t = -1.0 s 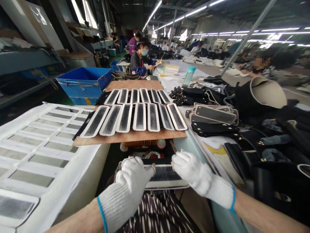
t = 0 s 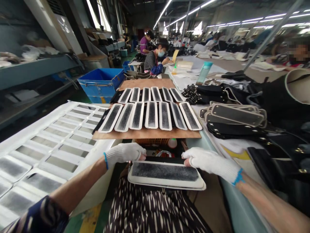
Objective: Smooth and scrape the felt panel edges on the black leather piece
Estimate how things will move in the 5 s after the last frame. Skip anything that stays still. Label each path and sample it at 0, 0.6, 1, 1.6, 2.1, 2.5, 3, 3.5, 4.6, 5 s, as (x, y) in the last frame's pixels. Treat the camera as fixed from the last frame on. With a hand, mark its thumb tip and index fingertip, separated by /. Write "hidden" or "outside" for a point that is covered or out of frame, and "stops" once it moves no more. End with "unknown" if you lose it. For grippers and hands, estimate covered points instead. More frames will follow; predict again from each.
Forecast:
black leather piece with white-edged grey felt panel: (166, 173) (164, 173) (164, 173) (158, 172) (164, 174) (164, 173) stops
left hand: (144, 160)/(141, 162) (142, 164)/(139, 162) (149, 162)/(146, 163) (141, 160)/(143, 160) (132, 182)/(134, 186) (131, 177)/(134, 181) (133, 178)/(136, 183) (133, 179)/(138, 174) (143, 197)/(150, 189) (147, 196)/(154, 188)
right hand: (189, 161)/(183, 158) (186, 164)/(180, 159) (163, 160)/(161, 161) (160, 162)/(159, 165) (160, 186)/(154, 191) (157, 180)/(155, 184) (158, 180)/(154, 180) (160, 179)/(154, 179) (159, 195)/(154, 185) (165, 199)/(157, 188)

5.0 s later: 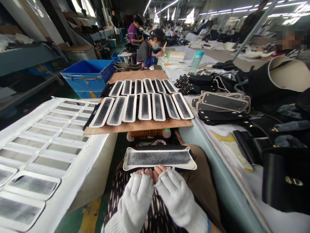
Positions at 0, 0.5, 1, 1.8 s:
left hand: (143, 182)/(150, 175) (146, 178)/(152, 174) (151, 175)/(158, 169) (156, 180)/(162, 171)
right hand: (160, 183)/(152, 175) (168, 178)/(161, 171) (182, 175)/(175, 170) (183, 179)/(179, 171)

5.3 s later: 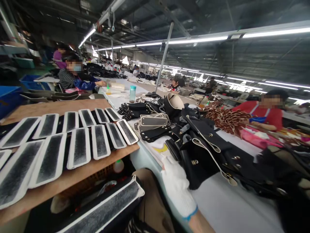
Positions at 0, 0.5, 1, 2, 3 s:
yellow curved scraper tool: (166, 155) (161, 156) (171, 197) (154, 200) (149, 192)
right hand: (164, 171)/(161, 168) (165, 160)/(164, 153) (166, 196)/(172, 206) (147, 196)/(154, 208) (143, 193)/(156, 204)

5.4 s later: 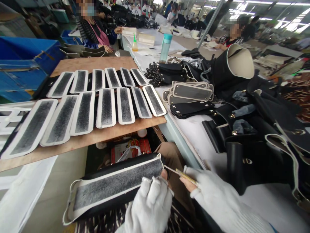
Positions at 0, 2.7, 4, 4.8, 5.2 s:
yellow curved scraper tool: (188, 179) (187, 175) (164, 149) (166, 154) (166, 156)
left hand: (160, 197)/(166, 187) (155, 206)/(167, 188) (154, 187)/(149, 156) (163, 191)/(151, 160) (164, 191)/(152, 160)
right hand: (185, 177)/(182, 180) (187, 177)/(189, 178) (152, 139)/(162, 139) (148, 146)/(161, 144) (150, 147)/(164, 145)

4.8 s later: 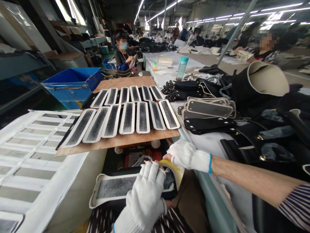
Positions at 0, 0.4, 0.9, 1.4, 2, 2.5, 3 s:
black leather piece with white-edged grey felt panel: (135, 185) (135, 186) (134, 186) (134, 189) (127, 192) (131, 191) (133, 191)
yellow curved scraper tool: (176, 168) (177, 170) (179, 176) (169, 165) (149, 170) (145, 170) (140, 170)
left hand: (171, 206)/(162, 170) (172, 206)/(163, 171) (171, 205)/(163, 174) (165, 209)/(167, 181) (86, 194)/(92, 197) (96, 191)/(101, 190) (96, 190)/(99, 191)
right hand: (160, 155)/(172, 157) (161, 157)/(175, 158) (165, 160)/(177, 165) (163, 161)/(172, 172) (139, 155)/(149, 163) unknown

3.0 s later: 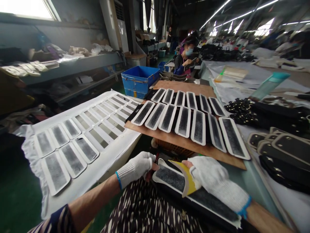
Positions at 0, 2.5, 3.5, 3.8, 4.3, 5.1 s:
black leather piece with white-edged grey felt panel: (193, 193) (193, 190) (188, 187) (188, 190) (189, 193) (184, 190)
yellow curved scraper tool: (191, 177) (170, 165) (176, 167) (176, 170) (184, 165) (177, 167)
left hand: (159, 169)/(158, 171) (155, 168)/(151, 173) (159, 165)/(163, 160) stops
right hand: (185, 159)/(190, 168) (154, 151)/(164, 151) (164, 148)/(173, 154) (165, 151)/(174, 155) (177, 156)/(185, 160) (175, 171)/(172, 165)

